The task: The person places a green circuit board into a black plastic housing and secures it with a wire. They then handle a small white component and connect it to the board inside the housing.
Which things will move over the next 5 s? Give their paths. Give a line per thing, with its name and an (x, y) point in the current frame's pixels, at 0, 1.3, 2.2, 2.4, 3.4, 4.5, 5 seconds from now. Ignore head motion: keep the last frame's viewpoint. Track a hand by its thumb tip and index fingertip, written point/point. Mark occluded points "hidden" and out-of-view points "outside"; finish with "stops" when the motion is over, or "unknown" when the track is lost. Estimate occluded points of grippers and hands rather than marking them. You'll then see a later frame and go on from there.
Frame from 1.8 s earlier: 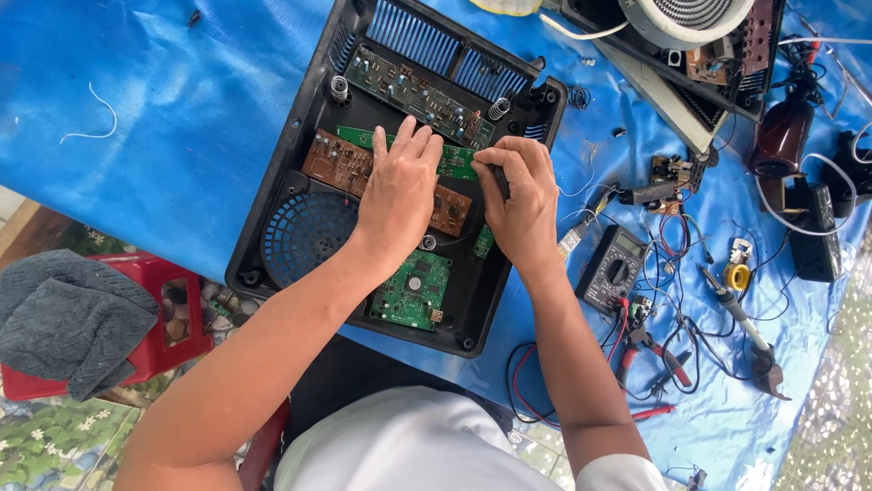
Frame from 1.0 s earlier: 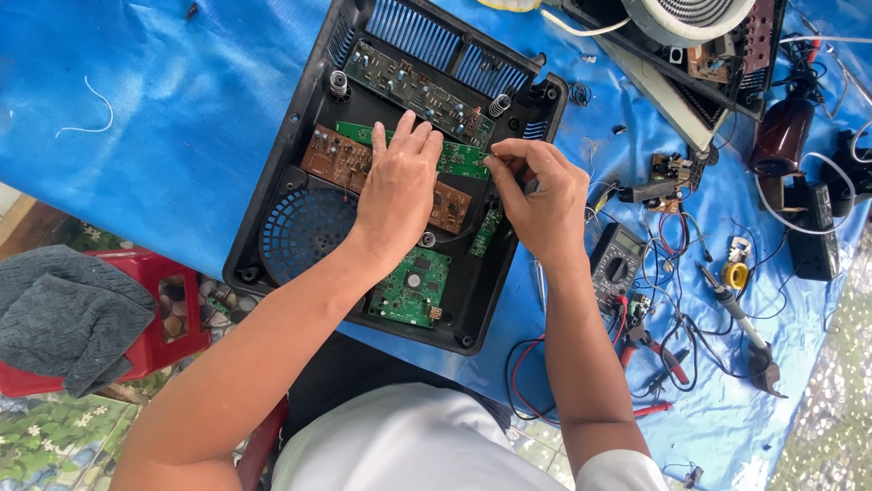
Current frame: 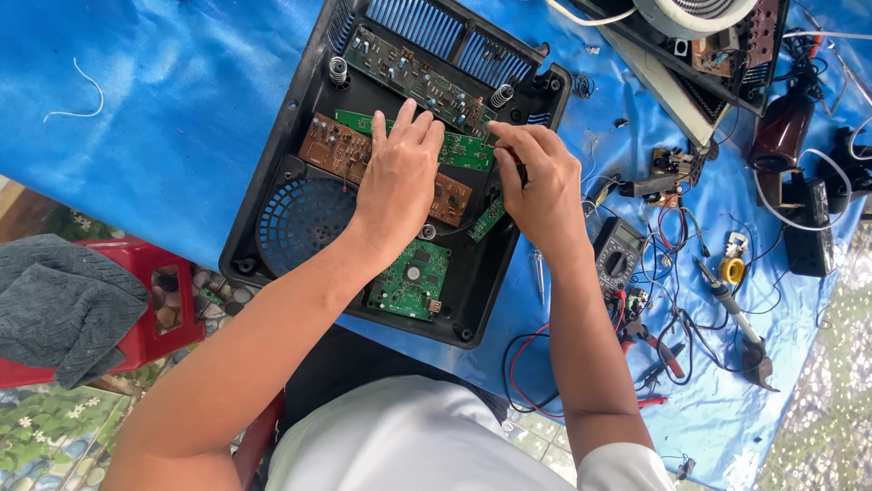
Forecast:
left hand: (433, 166)/(439, 126) (430, 159)/(440, 126) (427, 154)/(440, 131) (423, 154)/(439, 134) (431, 152)/(439, 131) (431, 164)/(433, 113) (423, 154)/(420, 117)
right hand: (502, 145)/(489, 125) (493, 147)/(482, 123) (491, 150)/(491, 121) (488, 149)/(491, 124) (479, 149)/(494, 135) (476, 211)/(495, 157) (478, 209)/(493, 152)

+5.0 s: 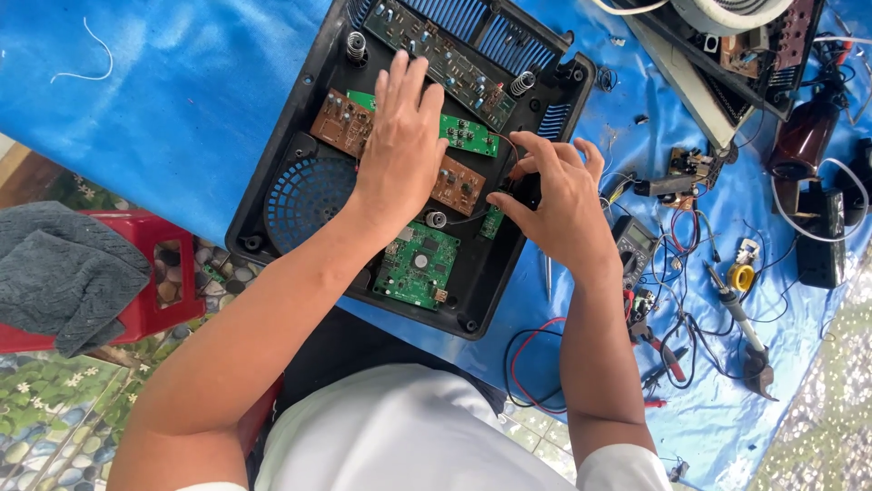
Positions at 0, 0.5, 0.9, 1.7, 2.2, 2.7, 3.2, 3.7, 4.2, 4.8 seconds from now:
left hand: (440, 139)/(440, 100) (420, 129)/(436, 109) (418, 132)/(433, 113) (418, 125)/(431, 90) (270, 67)/(279, 19) (304, 139)/(305, 104) (265, 167)/(253, 131) (271, 167)/(270, 149) stops
right hand: (493, 199)/(513, 141) (496, 214)/(503, 160) (495, 235)/(504, 195) (496, 194)/(511, 159) (471, 153)/(475, 131) (476, 147)/(488, 138) (474, 142)/(490, 125) (440, 171)/(442, 148) (442, 175)/(443, 147) (457, 146)/(446, 132)

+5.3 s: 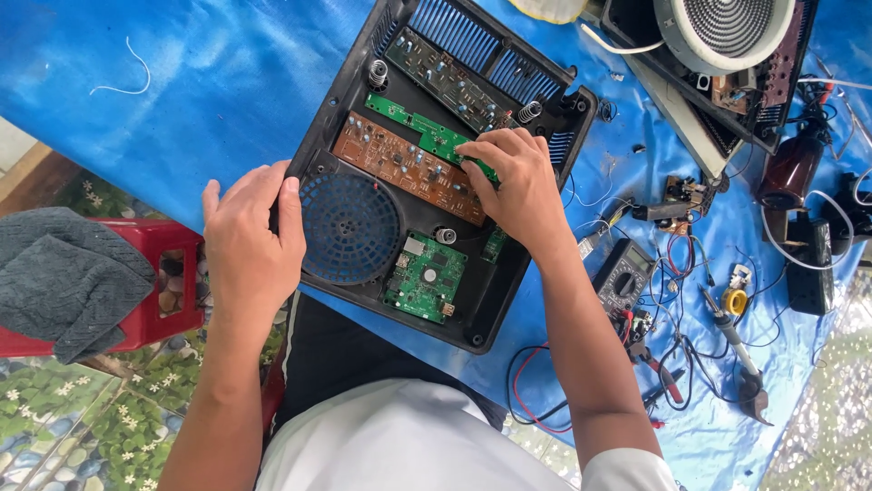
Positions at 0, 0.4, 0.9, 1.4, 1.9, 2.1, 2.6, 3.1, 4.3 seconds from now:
right hand: (464, 163)/(459, 151) (468, 163)/(463, 152) (489, 141)/(498, 105) (482, 139)/(496, 102) (545, 133)/(553, 102) (533, 144)/(541, 117) (510, 147)/(521, 121) (510, 148)/(520, 112) (518, 159)/(520, 115)

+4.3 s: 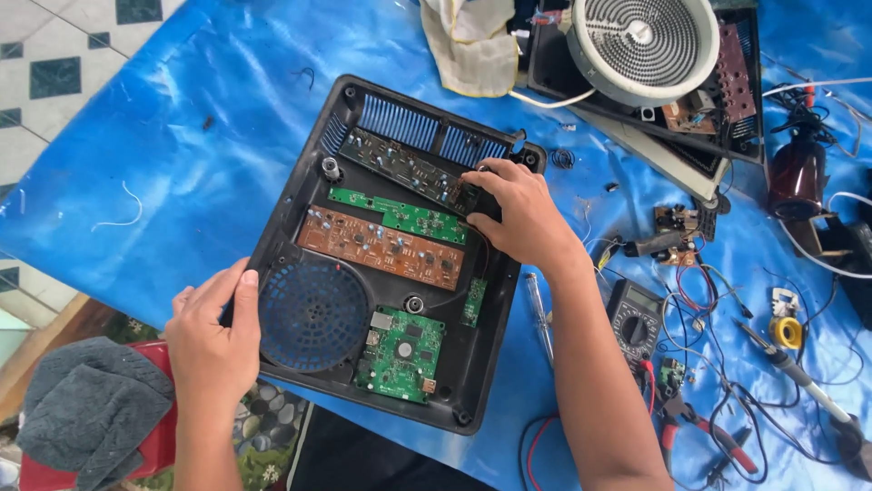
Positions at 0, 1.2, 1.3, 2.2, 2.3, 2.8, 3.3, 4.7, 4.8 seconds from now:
right hand: (473, 218)/(465, 177) (435, 235)/(444, 219) (436, 237)/(443, 220) (439, 241)/(443, 221) (438, 241)/(444, 221) (438, 240)/(455, 223) (438, 240)/(451, 219) (506, 206)/(500, 190) (511, 202)/(504, 188)

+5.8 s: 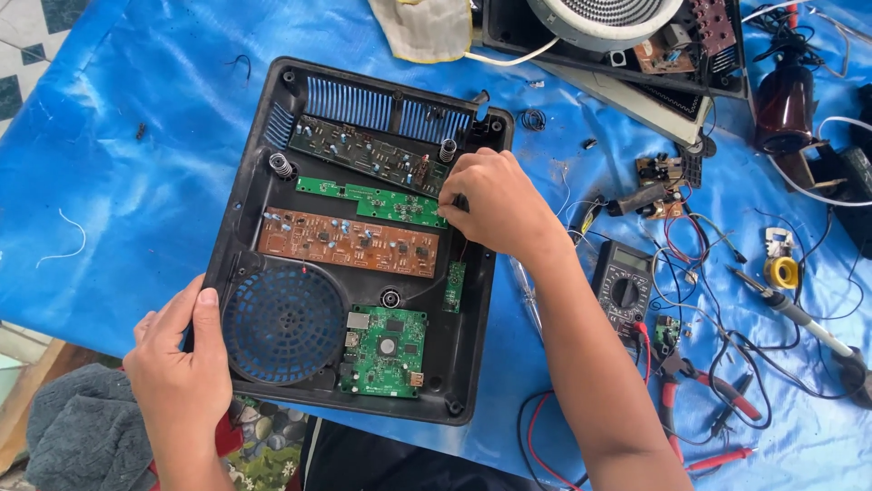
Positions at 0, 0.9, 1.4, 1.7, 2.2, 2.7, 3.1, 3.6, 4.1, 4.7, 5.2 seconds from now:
left hand: (206, 298)/(207, 279) (210, 301)/(208, 279) (209, 300)/(211, 278) (209, 301)/(210, 277) (209, 299)/(211, 277) (212, 300)/(210, 278) (211, 298)/(211, 278) (205, 294)/(203, 277) (202, 293)/(197, 277) (203, 293)/(197, 278) (186, 308)/(197, 279)
right hand: (439, 212)/(443, 209) (424, 191)/(431, 161) (422, 194)/(428, 162) (424, 194)/(425, 162) (426, 192)/(424, 161) (429, 195)/(424, 154) (484, 161)/(480, 126) (712, 129)/(725, 104) (591, 195)/(597, 185) (571, 201)/(581, 204) (557, 188)/(580, 191)

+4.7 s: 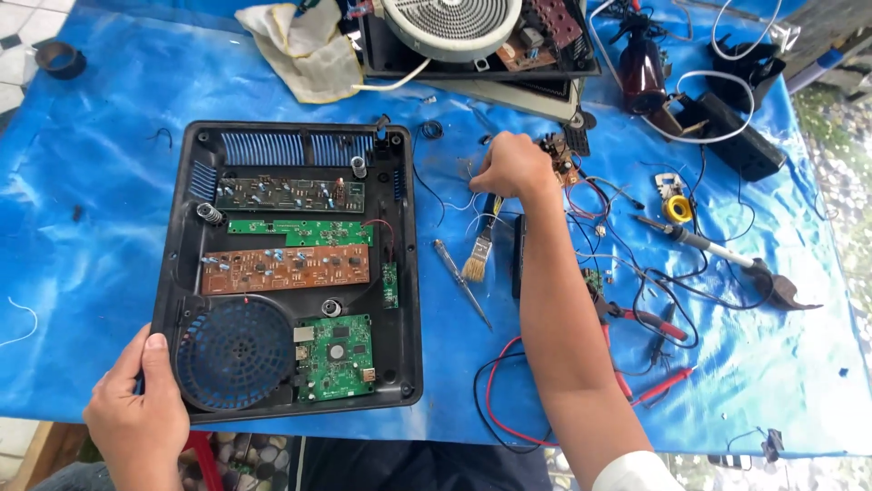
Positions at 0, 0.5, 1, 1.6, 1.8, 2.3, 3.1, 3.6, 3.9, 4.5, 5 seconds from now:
short white wire: (467, 205) (473, 201) (407, 241) (312, 319) (303, 359) (313, 359) stops
left hand: (154, 340)/(148, 331) (135, 351)/(144, 326) (209, 390)/(193, 361) (320, 329)/(332, 339) (289, 358)/(300, 375) (286, 370)/(294, 365) (280, 369)/(287, 364) (278, 370)/(286, 367) (274, 369)/(284, 365) (275, 368)/(285, 364) (285, 367)/(288, 363)
right hand: (477, 189)/(485, 190) (461, 181)/(482, 179) (423, 182)/(425, 188) (289, 285)/(292, 279) (342, 221)/(345, 217) (349, 222)/(352, 211) (349, 227)/(348, 219) (347, 223)/(347, 216) (359, 201)/(349, 199) (379, 206)/(373, 206) (387, 220)/(376, 210)

